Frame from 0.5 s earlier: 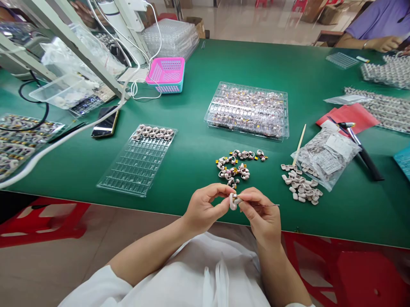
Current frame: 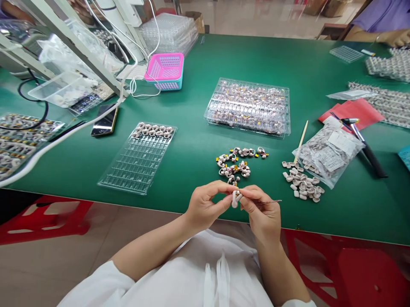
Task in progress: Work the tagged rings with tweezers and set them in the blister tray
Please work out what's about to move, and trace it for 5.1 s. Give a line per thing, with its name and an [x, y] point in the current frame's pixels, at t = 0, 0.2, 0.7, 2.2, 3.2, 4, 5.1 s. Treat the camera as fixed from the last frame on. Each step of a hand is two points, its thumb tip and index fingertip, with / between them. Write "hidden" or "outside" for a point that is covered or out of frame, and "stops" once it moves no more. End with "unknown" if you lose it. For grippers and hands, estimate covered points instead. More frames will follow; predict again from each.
metal tweezers: [263, 201] [262, 200] [262, 199] [263, 200] [265, 213] [270, 220] [268, 212]
white tagged ring: [236, 199] [237, 198] [236, 198] [239, 200] [241, 205] [241, 209] [241, 212]
left hand: [234, 196]/[238, 193] [234, 196]/[238, 192] [235, 196]/[240, 192] [233, 201]/[242, 194] [236, 206]/[244, 198] [237, 209]/[244, 202] [238, 214]/[247, 206]
right hand: [243, 200]/[242, 194] [242, 198]/[241, 193] [241, 198]/[240, 192] [242, 199]/[244, 194] [244, 207]/[246, 203] [245, 212]/[246, 208] [245, 213]/[245, 209]

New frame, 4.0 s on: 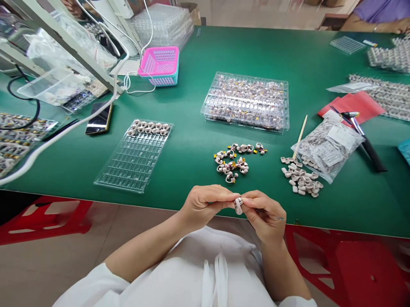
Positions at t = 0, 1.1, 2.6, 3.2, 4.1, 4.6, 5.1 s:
metal tweezers: [268, 216] [266, 208] [257, 204] [247, 218] [267, 224] [267, 235] [266, 241]
white tagged ring: [238, 206] [239, 209] [234, 204] [237, 209] [251, 214] [247, 219] [242, 219]
left hand: [234, 206]/[242, 199] [236, 211]/[245, 203] [230, 205]/[239, 199] [240, 205]/[233, 194] [242, 226]/[249, 202] [243, 237]/[253, 202] [241, 235]/[250, 198]
right hand: [243, 208]/[243, 204] [243, 209]/[243, 206] [237, 204]/[237, 196] [240, 210]/[233, 198] [245, 216]/[239, 209] [241, 218]/[237, 208] [237, 216]/[234, 208]

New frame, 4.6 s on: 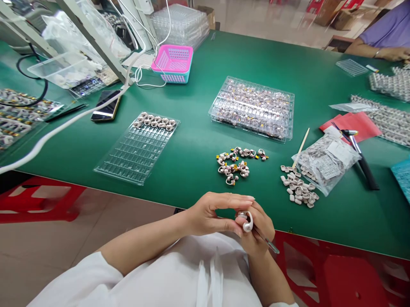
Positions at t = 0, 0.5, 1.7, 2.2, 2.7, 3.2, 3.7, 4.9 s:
metal tweezers: [265, 239] [263, 244] [242, 216] [237, 214] [241, 227] [243, 235] [245, 221] [262, 211]
white tagged ring: [246, 221] [242, 220] [241, 198] [239, 199] [243, 206] [239, 205] [230, 201] [141, 126]
left hand: [241, 238]/[254, 205] [239, 236]/[252, 200] [236, 206]/[239, 199] [235, 195]/[230, 198] [238, 222]/[246, 196] [238, 217]/[245, 200] [232, 211]/[236, 190] [141, 129]/[146, 131]
right hand: [240, 219]/[237, 210] [236, 218]/[234, 209] [237, 202]/[237, 189] [236, 205]/[234, 189] [236, 210]/[234, 199] [235, 212]/[232, 202] [234, 205]/[231, 190] [254, 204]/[248, 196]

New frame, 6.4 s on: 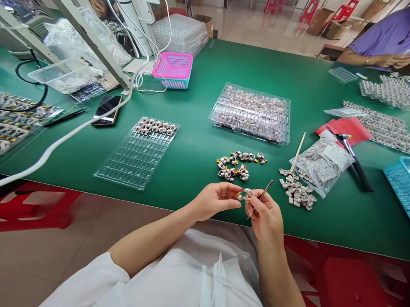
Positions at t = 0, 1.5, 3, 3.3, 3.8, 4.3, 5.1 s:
metal tweezers: [261, 196] [254, 207] [253, 209] [253, 207] [255, 215] [255, 216] [253, 218]
white tagged ring: [245, 194] [238, 204] stops
left hand: [243, 207]/[243, 193] [237, 205]/[235, 198] [239, 207]/[238, 199] [238, 208]/[243, 202] stops
right hand: [252, 196]/[250, 199] [244, 206]/[240, 206] [241, 208]/[240, 203] [241, 206]/[238, 203] [241, 207]/[241, 201] [241, 207]/[242, 201] [241, 210]/[240, 204]

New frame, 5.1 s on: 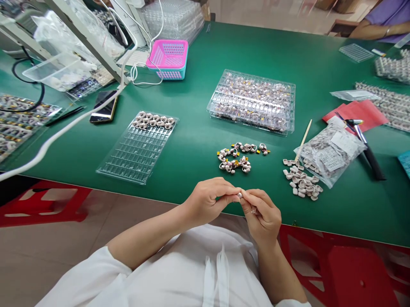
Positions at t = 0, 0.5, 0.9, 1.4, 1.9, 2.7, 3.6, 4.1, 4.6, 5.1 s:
metal tweezers: [254, 210] [258, 216] [260, 220] [261, 212] [247, 215] [249, 193] [262, 196] [255, 195] [256, 196] [255, 203]
white tagged ring: [240, 195] [235, 205] [233, 207] [240, 206] [237, 206] [239, 191] [240, 189] [239, 190] [239, 189] [240, 194]
left hand: [238, 198]/[244, 194] [237, 213]/[234, 196] [237, 212]/[234, 201] [240, 196]/[247, 197] [242, 209]/[240, 205] [237, 192]/[241, 187] [242, 189]/[243, 185] [241, 190]/[244, 188] [248, 192]/[243, 191] [249, 197]/[242, 193]
right hand: [243, 202]/[240, 196] [238, 209]/[234, 204] [236, 210]/[233, 207] [249, 204]/[239, 199] [247, 201]/[233, 198] [246, 195]/[244, 191] [249, 192]/[248, 187] [246, 195]/[245, 191] [244, 196]/[242, 193] [247, 199]/[243, 200]

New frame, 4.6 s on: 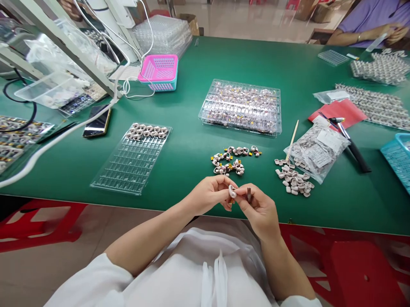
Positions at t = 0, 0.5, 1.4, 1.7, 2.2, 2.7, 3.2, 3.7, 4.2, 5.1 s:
metal tweezers: [249, 196] [249, 203] [245, 184] [243, 181] [239, 180] [240, 184] [236, 197] [231, 203] [231, 203] [274, 196]
left hand: [240, 193]/[236, 192] [241, 197]/[235, 195] [233, 194]/[235, 188] [232, 193]/[233, 191] [227, 192]/[232, 190] [230, 191]/[231, 188] [235, 193]/[232, 189] [234, 196]/[230, 194] [231, 194]/[228, 191] [232, 190]/[231, 185]
right hand: [238, 198]/[235, 195] [240, 200]/[236, 201] [238, 189]/[238, 191] [237, 188]/[235, 191] [234, 188]/[233, 191] [236, 188]/[231, 189] [240, 197]/[232, 195] [239, 200]/[229, 196] [239, 199]/[227, 194] [264, 194]/[251, 187]

